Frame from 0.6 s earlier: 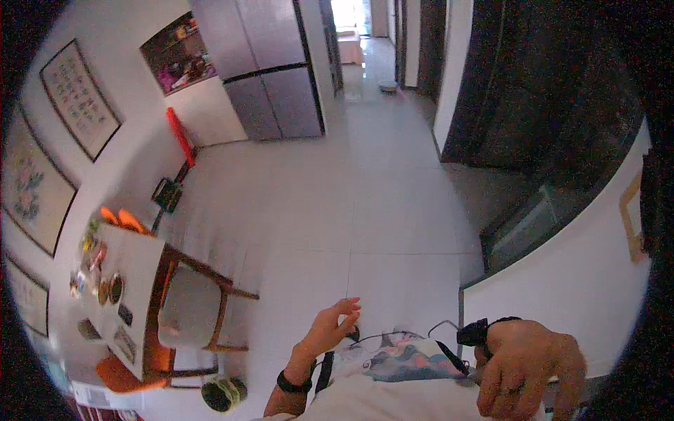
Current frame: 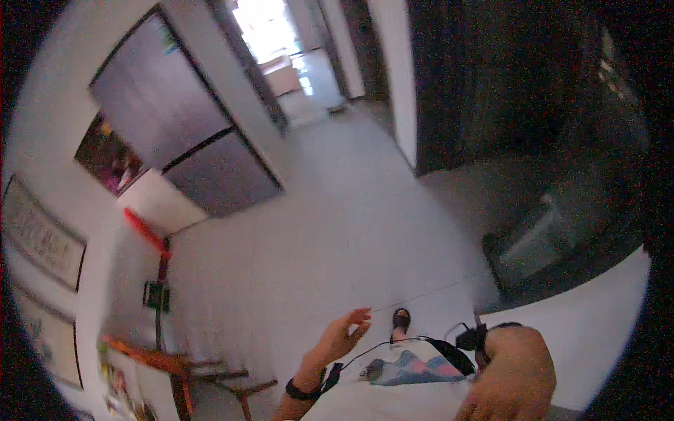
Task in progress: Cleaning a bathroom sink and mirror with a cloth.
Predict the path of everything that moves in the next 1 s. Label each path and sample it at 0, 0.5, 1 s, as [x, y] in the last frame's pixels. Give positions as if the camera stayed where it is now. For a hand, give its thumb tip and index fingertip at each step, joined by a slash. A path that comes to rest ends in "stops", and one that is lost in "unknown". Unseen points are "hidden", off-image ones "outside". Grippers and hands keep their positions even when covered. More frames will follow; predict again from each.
left hand: [368, 324]/[371, 308] [368, 232]/[372, 221] [359, 178]/[364, 171]
right hand: outside [499, 207]/[472, 225] [400, 137]/[378, 140]

